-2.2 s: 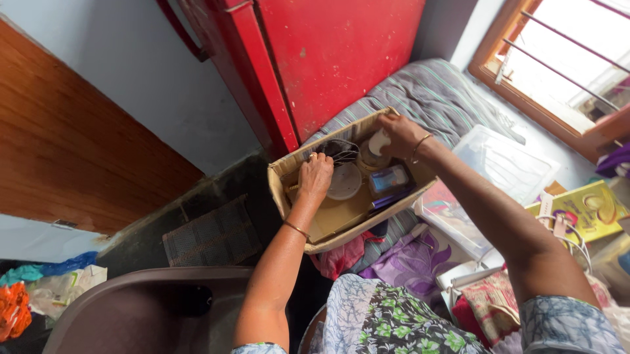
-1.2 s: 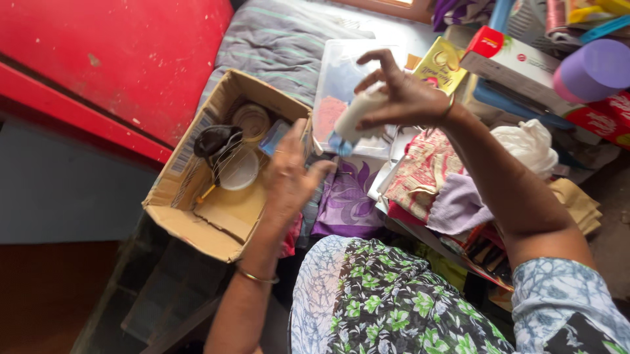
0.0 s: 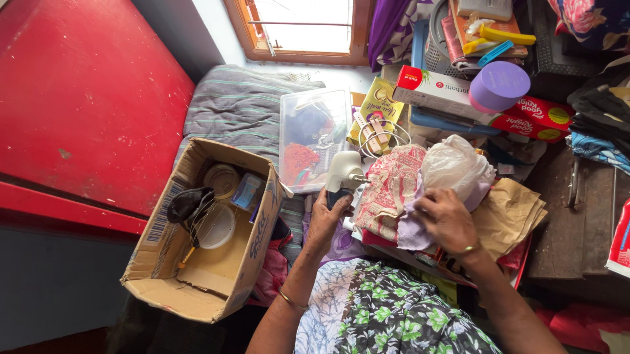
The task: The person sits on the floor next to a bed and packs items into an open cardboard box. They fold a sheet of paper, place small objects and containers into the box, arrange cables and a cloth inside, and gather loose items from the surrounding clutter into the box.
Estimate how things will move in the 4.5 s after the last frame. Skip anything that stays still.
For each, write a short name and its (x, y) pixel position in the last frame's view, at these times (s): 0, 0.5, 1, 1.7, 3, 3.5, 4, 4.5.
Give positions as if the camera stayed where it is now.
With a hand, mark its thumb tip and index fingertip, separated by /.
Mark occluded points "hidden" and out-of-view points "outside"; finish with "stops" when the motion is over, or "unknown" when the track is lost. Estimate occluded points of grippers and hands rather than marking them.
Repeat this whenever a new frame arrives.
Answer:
white plug-in mosquito repellent device: (343, 174) (349, 173) (350, 171) (351, 168) (338, 158) (269, 154) (241, 149) (221, 145)
lavender cloth: (415, 224) (544, 210) (368, 189) (369, 181) (372, 201) (396, 169) (429, 161) (431, 157)
left hand: (349, 197)/(346, 185) (357, 196)/(353, 185) (373, 203)/(362, 186) (355, 187)/(359, 183) (357, 159)/(329, 147) (290, 152)/(255, 138) (246, 159)/(230, 141) (235, 147)/(239, 142)
right hand: (413, 214)/(417, 204) (592, 191)/(578, 189) (357, 179)/(353, 164) (353, 177)/(349, 154) (372, 179)/(363, 168) (401, 143)/(395, 146) (436, 148)/(438, 142) (442, 149)/(449, 140)

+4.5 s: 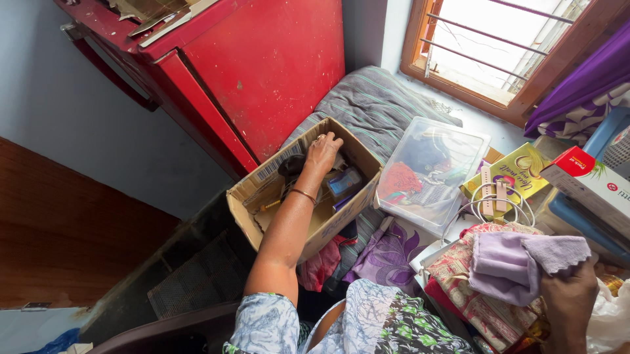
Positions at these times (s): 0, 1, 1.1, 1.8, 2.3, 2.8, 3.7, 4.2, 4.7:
white plug-in mosquito repellent device: (323, 139) (320, 153) stops
lavender cloth: (519, 262) (503, 270) (503, 270) (503, 270) (503, 270) (503, 270) (484, 266) (440, 202) (464, 239)
pink watch straps: (493, 194) (493, 194) (493, 194) (474, 179) (478, 185) (478, 171) (427, 205) hidden hidden
left hand: (334, 146)/(339, 143) (289, 240)/(286, 212) (285, 250)/(282, 224) (270, 275)/(272, 260) (279, 275)/(283, 259) (318, 264)/(322, 245) (443, 199)/(455, 190) (437, 208)/(458, 206) (463, 201)/(478, 195)
right hand: (539, 261)/(554, 255) (499, 187)/(505, 177) (488, 181)/(499, 184) (474, 174)/(486, 170) (468, 187)/(478, 180) (464, 168)/(469, 160) (471, 275)/(494, 246) (437, 211)/(452, 200) (469, 225)/(456, 223)

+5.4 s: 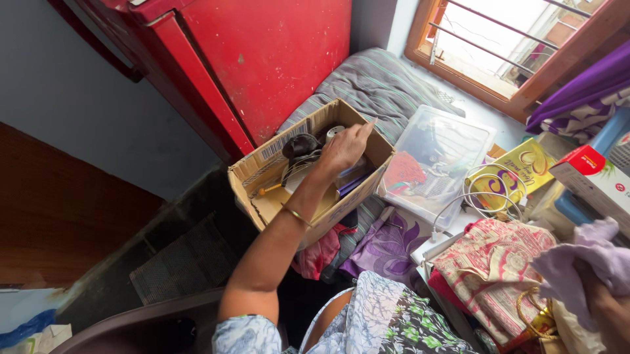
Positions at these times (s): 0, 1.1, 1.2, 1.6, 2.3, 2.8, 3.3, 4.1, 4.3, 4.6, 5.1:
lavender cloth: (583, 267) (590, 302) (577, 309) (541, 335) (555, 330) (480, 187) (489, 173) (492, 296) (518, 333) (513, 348) (573, 278)
pink watch straps: (372, 125) (341, 166) stops
coiled white cable: (489, 194) (489, 194) (489, 194) (489, 194) (519, 182) (530, 184) (556, 190) (498, 210) (511, 218) (509, 217) (496, 206)
left hand: (371, 134)/(373, 122) (412, 176)/(411, 163) (430, 199)/(429, 188) (464, 217)/(440, 173) (490, 188)/(484, 185) (486, 193)/(485, 179) (507, 158)/(516, 153) (482, 193)/(488, 188) (493, 201)/(502, 198) (489, 202)/(492, 199) (494, 188)/(516, 182)
right hand: (570, 266)/(562, 261) (613, 306)/(626, 316) (615, 310)/(606, 321) (583, 325)/(586, 320) (600, 349)/(600, 333) (476, 211)/(515, 167) (488, 183)/(501, 165) (499, 297)/(496, 288) (531, 332)/(533, 321) (530, 346)/(533, 336) (560, 286)/(585, 271)

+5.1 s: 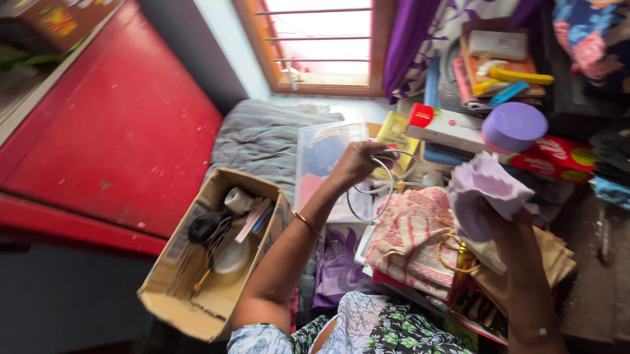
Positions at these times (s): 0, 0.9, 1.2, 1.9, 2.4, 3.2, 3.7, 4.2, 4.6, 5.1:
lavender cloth: (486, 192) (391, 192) (437, 188) (441, 194) (458, 207) (562, 232) (589, 268) (576, 301) (575, 316) (605, 346)
coiled white cable: (376, 183) (247, 185) (260, 206) (260, 202) (261, 190) (233, 220) stops
brown paper sheet: (551, 260) (551, 260) (551, 260) (551, 260) (551, 260) (551, 260) (551, 260) (551, 260) (551, 260) (516, 269)
left hand: (384, 162)/(394, 150) (241, 149)/(235, 145) (253, 185)/(243, 174) (247, 191)/(242, 183) (245, 175)/(246, 170) (390, 235)/(387, 206) (386, 221)/(390, 204) (473, 270)/(489, 239) (483, 306)/(509, 298) (485, 255)/(487, 247)
right hand: (469, 210)/(477, 188) (386, 200)/(382, 188) (432, 189)/(431, 180) (437, 199)/(437, 188) (450, 207)/(451, 196) (548, 226)/(569, 214) (569, 260)/(624, 264) (594, 316)/(608, 299) (574, 321)/(605, 309) (611, 349)/outside

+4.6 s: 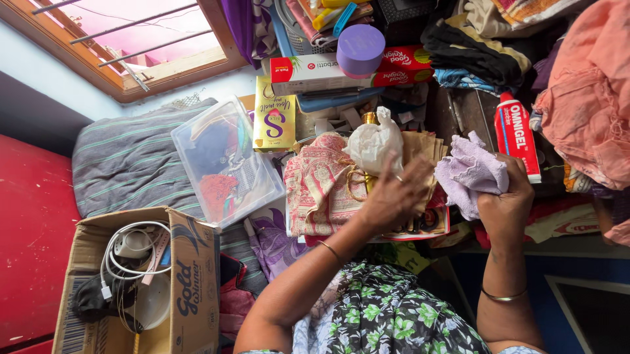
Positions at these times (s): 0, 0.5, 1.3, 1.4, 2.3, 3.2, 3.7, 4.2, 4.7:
lavender cloth: (471, 173) (495, 183) (325, 196) (335, 185) (362, 168) (319, 199) (317, 188) (337, 157) (314, 154)
brown paper sheet: (423, 162) (423, 162) (365, 162) (362, 160) (336, 197) (343, 154) (337, 154) (334, 184) (325, 183)
left hand: (412, 202)/(426, 186) (395, 160)/(393, 152) (314, 202)/(311, 196) (317, 198)/(316, 196) (326, 206)/(319, 204) (337, 215)/(331, 192) (342, 223)/(340, 208) (335, 203)/(317, 197) (313, 178)/(306, 167)
right hand: (471, 177)/(486, 157) (499, 183)/(514, 173) (319, 206)/(319, 182) (333, 192)/(337, 168) (361, 173)/(371, 158) (325, 202)/(311, 192) (322, 192)/(310, 180) (346, 154)/(334, 144) (323, 154)/(308, 143)

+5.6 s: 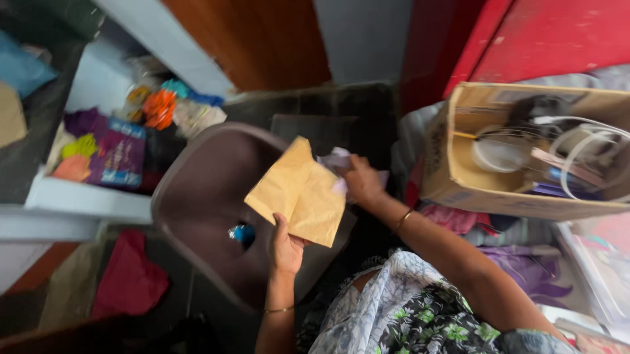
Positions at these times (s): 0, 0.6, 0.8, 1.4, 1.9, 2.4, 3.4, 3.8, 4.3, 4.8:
lavender cloth: (343, 167) (491, 253) outside hidden hidden hidden hidden hidden hidden hidden
brown paper sheet: (298, 194) (285, 178) (315, 162) (435, 163) (468, 191) (483, 173) (443, 160) (442, 154) (441, 181) (446, 165)
left hand: (274, 216)/(296, 204) (262, 194)/(271, 187) (287, 173)/(297, 169) (393, 152)/(404, 161) (408, 164)/(423, 163) (425, 150)/(438, 151) (431, 188)/(429, 180) (431, 190)/(429, 181) (436, 191)/(433, 183) (432, 195)/(430, 182)
right hand: (345, 187)/(335, 169) (501, 280)/(470, 240) (586, 345)/(578, 294) (561, 252)/(581, 208) (521, 167)/(501, 162) (514, 175)/(526, 137) (445, 188)/(441, 182) (437, 192)/(424, 177) (422, 182)/(420, 159) (480, 151)/(471, 125)

